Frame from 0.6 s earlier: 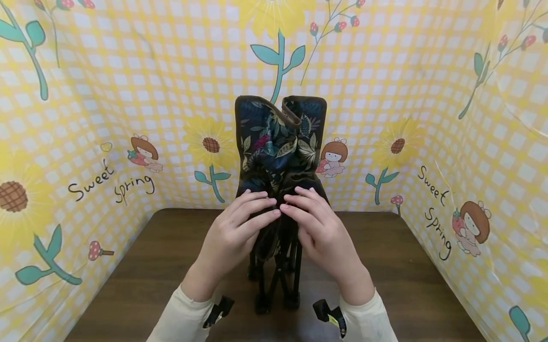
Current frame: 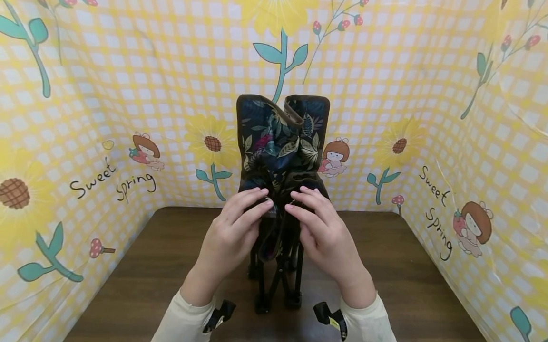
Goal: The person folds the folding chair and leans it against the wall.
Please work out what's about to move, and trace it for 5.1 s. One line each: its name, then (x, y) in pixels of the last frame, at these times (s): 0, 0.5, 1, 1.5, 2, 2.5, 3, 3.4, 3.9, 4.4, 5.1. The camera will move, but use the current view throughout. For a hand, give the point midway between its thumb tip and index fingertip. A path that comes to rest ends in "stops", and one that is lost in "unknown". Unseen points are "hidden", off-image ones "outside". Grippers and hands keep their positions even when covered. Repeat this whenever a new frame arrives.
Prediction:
left hand: (256, 209) (243, 212) (235, 218) (227, 219) (226, 227) (227, 236) (230, 243) (234, 247) (238, 256) (243, 261) (246, 268)
right hand: (286, 212) (292, 213) (298, 214) (307, 218) (314, 221) (325, 228) (326, 234) (323, 238) (314, 244) (302, 250) (297, 259)

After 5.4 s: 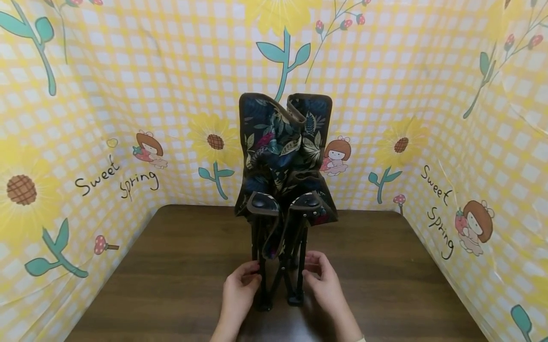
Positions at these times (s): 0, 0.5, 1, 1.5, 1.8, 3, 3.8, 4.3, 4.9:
dark leaf-patterned folding chair: (283, 184) (283, 184) (284, 184) (283, 184) (283, 184) (285, 178) (285, 175) (286, 172) (287, 170)
left hand: (252, 267) (255, 268) (254, 269) (254, 269) (253, 267) (257, 258) (258, 252) (258, 248) (259, 244)
right hand: (295, 261) (294, 265) (294, 268) (294, 267) (293, 265) (292, 258) (291, 254) (290, 252) (291, 249)

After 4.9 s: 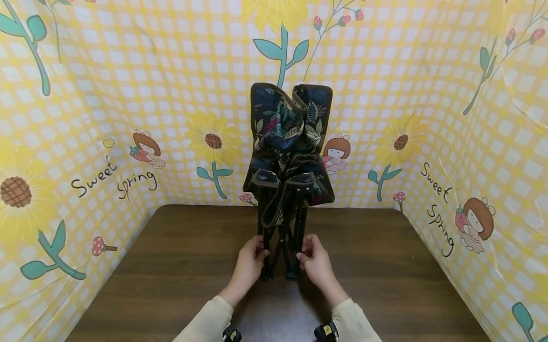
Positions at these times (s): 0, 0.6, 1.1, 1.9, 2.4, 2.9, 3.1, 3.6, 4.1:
left hand: (259, 244) (259, 240) (259, 238) (260, 236) (261, 235) stops
right hand: (291, 248) (291, 244) (291, 242) (291, 239) (291, 237) (291, 235) stops

